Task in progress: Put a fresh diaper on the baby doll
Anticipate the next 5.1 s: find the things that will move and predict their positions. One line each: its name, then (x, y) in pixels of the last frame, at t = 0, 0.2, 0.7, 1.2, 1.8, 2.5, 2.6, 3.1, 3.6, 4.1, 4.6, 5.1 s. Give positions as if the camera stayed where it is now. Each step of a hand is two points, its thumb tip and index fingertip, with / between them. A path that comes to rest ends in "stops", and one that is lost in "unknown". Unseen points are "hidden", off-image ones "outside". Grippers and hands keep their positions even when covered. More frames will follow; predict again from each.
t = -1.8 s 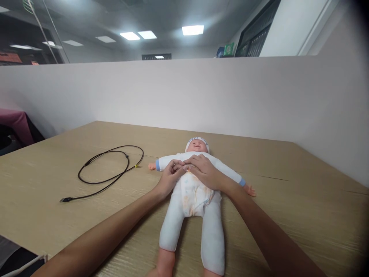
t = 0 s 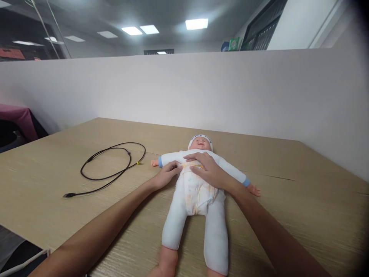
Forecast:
white diaper with orange print: (199, 188) (199, 188) (199, 188) (197, 189) (197, 189) (203, 191) (202, 190) (202, 195) stops
left hand: (185, 165)/(181, 171) (184, 164)/(181, 170) (187, 163)/(183, 171) (180, 162)/(178, 158) (193, 214)/(186, 205) (199, 212)/(191, 209) (199, 211)/(189, 203) (197, 215)/(190, 204) (198, 196)/(197, 197) (196, 191)/(195, 194) (196, 192)/(193, 201) (197, 199)/(196, 199)
right hand: (193, 167)/(185, 159) (193, 167)/(185, 157) (192, 167)/(185, 159) (195, 162)/(187, 160) (212, 250)/(206, 254) (208, 213)/(212, 213) (208, 211)/(213, 207) (211, 217)/(218, 214) (214, 200)/(209, 196) (214, 198)/(208, 199) (208, 202)/(204, 200) (204, 205)/(203, 206)

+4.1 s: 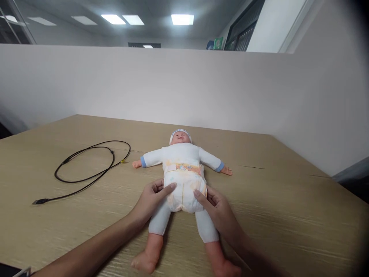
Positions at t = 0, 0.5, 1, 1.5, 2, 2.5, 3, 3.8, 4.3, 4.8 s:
left hand: (178, 183)/(178, 186) (179, 184)/(177, 193) (180, 190)/(180, 191) (181, 192)/(181, 197) (182, 210)/(182, 193) (176, 212)/(178, 190) (174, 218)/(178, 188) (174, 216)/(178, 192) (169, 212)/(175, 198) (169, 211)/(177, 193)
right hand: (194, 189)/(190, 190) (189, 192)/(187, 191) (186, 196)/(186, 196) (187, 196)/(185, 194) (186, 207)/(190, 197) (189, 215)/(187, 199) (185, 219)/(185, 195) (180, 218)/(179, 202) (182, 213)/(180, 198) (182, 213)/(180, 197)

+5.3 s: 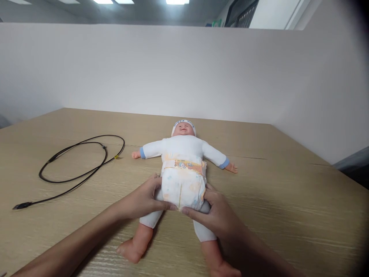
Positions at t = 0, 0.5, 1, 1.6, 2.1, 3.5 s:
left hand: (177, 207)/(178, 189) (179, 197)/(178, 193) (180, 196)/(177, 192) (180, 204)/(179, 191) (180, 209)/(178, 189) (165, 213)/(172, 196)
right hand: (183, 207)/(181, 193) (185, 197)/(183, 195) (179, 211)/(180, 192) (180, 207)/(178, 191) (181, 210)/(178, 195) (195, 211)/(189, 207)

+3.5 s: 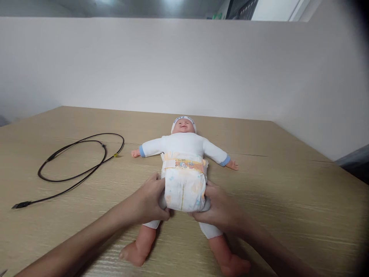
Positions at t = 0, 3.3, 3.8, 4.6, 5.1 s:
left hand: (165, 211)/(172, 195) (171, 202)/(175, 187) (172, 202)/(176, 187) (171, 201)/(176, 188) (176, 207)/(177, 187)
right hand: (195, 209)/(189, 206) (201, 207)/(198, 203) unknown

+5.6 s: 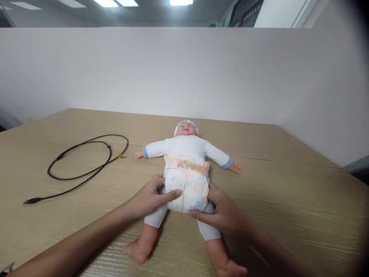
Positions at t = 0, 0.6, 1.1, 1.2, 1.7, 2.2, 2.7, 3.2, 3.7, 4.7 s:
left hand: (183, 191)/(180, 191) (183, 194)/(180, 188) (179, 214)/(179, 191) (178, 213)/(180, 190) (176, 212)/(181, 192) (169, 212)/(177, 196) (173, 212)/(182, 191) (181, 211)/(183, 191) (176, 210)/(182, 188) (175, 201)/(182, 193)

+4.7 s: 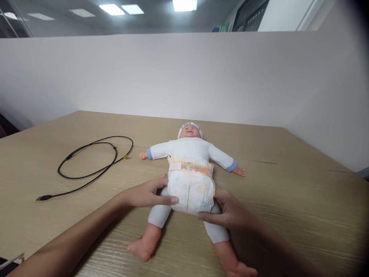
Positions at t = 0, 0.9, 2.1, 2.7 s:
left hand: (179, 202)/(185, 194) (176, 196)/(180, 191) (171, 172)/(167, 178) (161, 158)/(157, 148)
right hand: (198, 215)/(194, 199) (206, 219)/(204, 200) (212, 187)/(214, 193) (227, 166)/(231, 156)

